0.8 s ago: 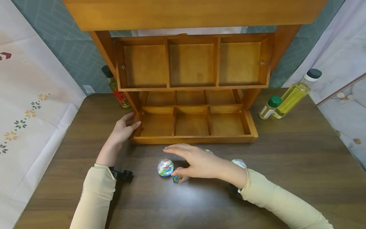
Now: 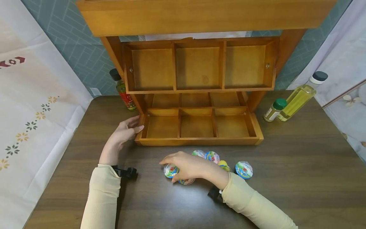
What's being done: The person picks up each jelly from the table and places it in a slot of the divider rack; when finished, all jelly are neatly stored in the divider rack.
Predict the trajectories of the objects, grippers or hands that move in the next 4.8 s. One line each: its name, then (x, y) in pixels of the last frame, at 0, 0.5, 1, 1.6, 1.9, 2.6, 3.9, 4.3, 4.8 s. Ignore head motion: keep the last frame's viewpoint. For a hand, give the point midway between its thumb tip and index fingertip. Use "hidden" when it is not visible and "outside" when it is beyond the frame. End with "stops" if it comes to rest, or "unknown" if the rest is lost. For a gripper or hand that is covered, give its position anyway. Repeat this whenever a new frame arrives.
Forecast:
jelly cup with colorful lid: (171, 170) (170, 169) (172, 154) (166, 126) (162, 122) (153, 123) stops
right hand: (163, 173) (162, 171) (164, 156) (160, 129) (156, 124) (149, 124) (149, 123) (151, 137) (174, 166)

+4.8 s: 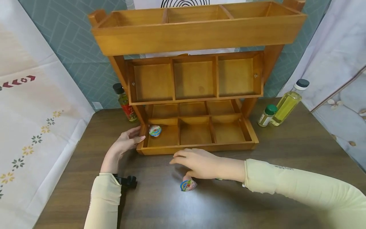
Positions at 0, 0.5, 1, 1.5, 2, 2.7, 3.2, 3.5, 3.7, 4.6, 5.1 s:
pink jelly cup: (188, 184) (188, 184) (188, 184) (184, 186) (186, 188) (187, 178) (186, 160) (180, 150) (177, 144) (167, 136) (165, 139)
right hand: (175, 171) (189, 176) (186, 182) (185, 190) (183, 186) (184, 179) (181, 163) (176, 153) (172, 147) (164, 137) (162, 140)

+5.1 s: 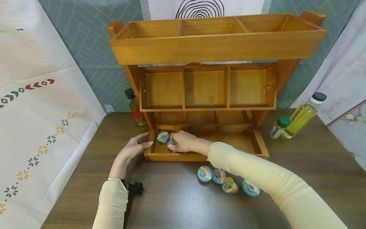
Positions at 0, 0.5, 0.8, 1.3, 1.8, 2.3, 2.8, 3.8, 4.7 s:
right hand: (170, 146) (170, 144) (174, 143) (191, 148) (207, 167) (206, 172) (204, 177) (199, 175) (198, 169)

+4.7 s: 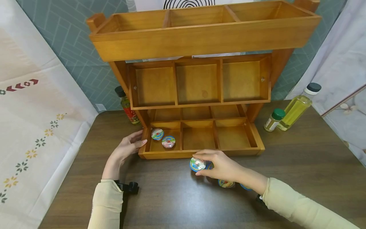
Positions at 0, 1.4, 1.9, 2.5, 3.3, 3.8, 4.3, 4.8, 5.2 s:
jelly cup with blue-green lid: (198, 164) (191, 128) (188, 129) (188, 132) stops
right hand: (193, 166) (187, 127) (184, 130) (185, 133) (196, 134) (209, 150) (216, 167) (214, 171) (210, 173)

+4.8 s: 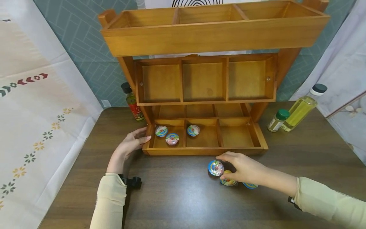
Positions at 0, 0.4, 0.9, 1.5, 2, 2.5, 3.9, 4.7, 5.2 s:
jelly cup with blue-pink lid: (216, 168) (216, 168) (216, 165) (219, 154) (215, 140) (208, 135) (204, 137) stops
right hand: (217, 169) (213, 171) (212, 168) (216, 157) (213, 142) (206, 137) (205, 138) (221, 149) (226, 168)

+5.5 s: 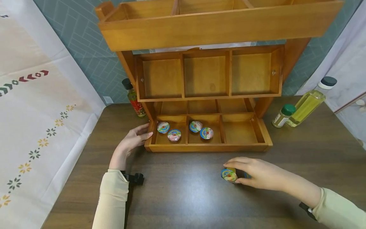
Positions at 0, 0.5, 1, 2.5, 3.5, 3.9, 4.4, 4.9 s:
yellow jelly cup: (229, 174) (229, 176) (229, 176) (236, 130) (229, 122) stops
right hand: (228, 174) (225, 178) (226, 178) (233, 131) (227, 123) (228, 123) (236, 128) (247, 146)

